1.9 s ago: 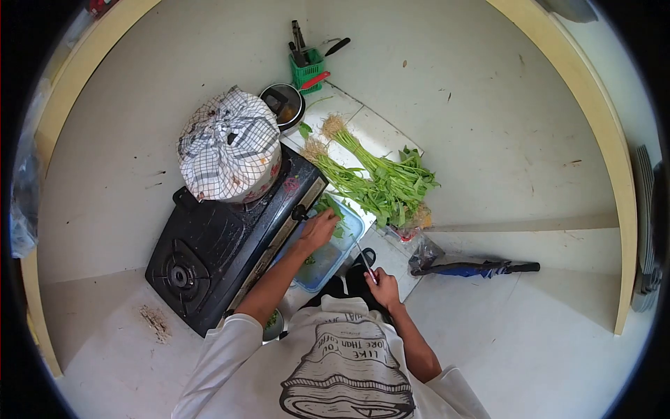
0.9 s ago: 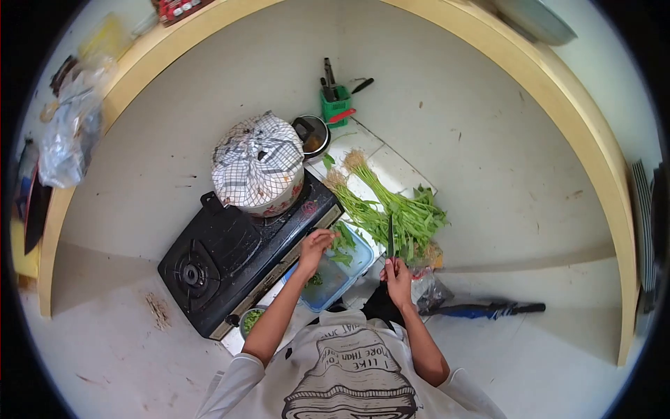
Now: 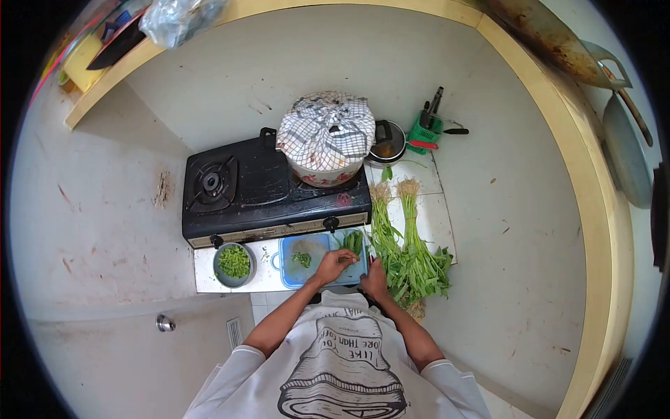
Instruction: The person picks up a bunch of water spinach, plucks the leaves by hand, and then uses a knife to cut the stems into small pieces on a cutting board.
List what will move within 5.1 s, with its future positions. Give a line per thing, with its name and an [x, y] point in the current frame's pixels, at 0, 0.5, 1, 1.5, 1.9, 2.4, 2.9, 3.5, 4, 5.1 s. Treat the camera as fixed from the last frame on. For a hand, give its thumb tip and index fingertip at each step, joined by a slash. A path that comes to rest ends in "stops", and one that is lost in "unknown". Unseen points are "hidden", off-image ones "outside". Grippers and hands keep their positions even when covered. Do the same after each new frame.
kitchen knife with red handle: [368, 256] [381, 249] [341, 223] [344, 233] [324, 238] [321, 247] [319, 267] [305, 277] [310, 277] [302, 275]
water spinach sprig: [353, 259] [340, 260] [326, 275] [317, 291] [298, 292] [293, 279] [283, 275] stops
left hand: [355, 261]/[357, 258] [335, 251]/[336, 248] [327, 267]/[325, 259] [316, 275]/[325, 276] [303, 274]/[312, 275] [297, 281]/[301, 280] [284, 276]/[284, 271] stops
right hand: [364, 274]/[373, 265] [370, 267]/[378, 262] [329, 254]/[335, 248] [326, 262]/[334, 261] [311, 265]/[321, 267] [308, 270]/[317, 274] [322, 280]/[330, 280] [311, 288]/[322, 286] [314, 288]/[324, 285] [305, 286]/[315, 283]

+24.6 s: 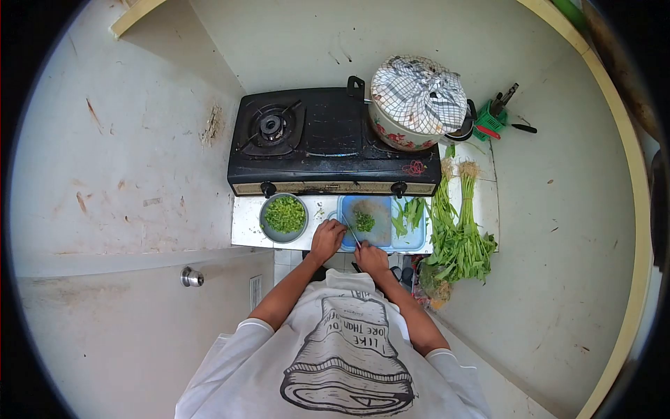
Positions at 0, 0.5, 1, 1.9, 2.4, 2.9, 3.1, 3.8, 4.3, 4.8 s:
kitchen knife with red handle: [355, 237] [354, 240] [356, 237] [356, 236] [358, 238] [359, 238] [360, 239] [360, 236] [368, 231] [385, 231]
left hand: [343, 233]/[345, 230] [343, 232]/[344, 229] [341, 232]/[343, 229] [342, 230]/[343, 224] [341, 231]/[342, 223] [341, 235]/[346, 226] [341, 235]/[346, 226] [340, 236]/[343, 228] [356, 235]/[362, 221] [349, 224]/[346, 204]
right hand: [355, 247]/[364, 248] [356, 251]/[366, 251] [357, 250]/[367, 251] [356, 250]/[366, 250] [357, 248]/[366, 249] [359, 249]/[369, 250] [360, 249]/[370, 250] [361, 249]/[370, 249] [371, 242]/[380, 242] [395, 242]/[402, 238]

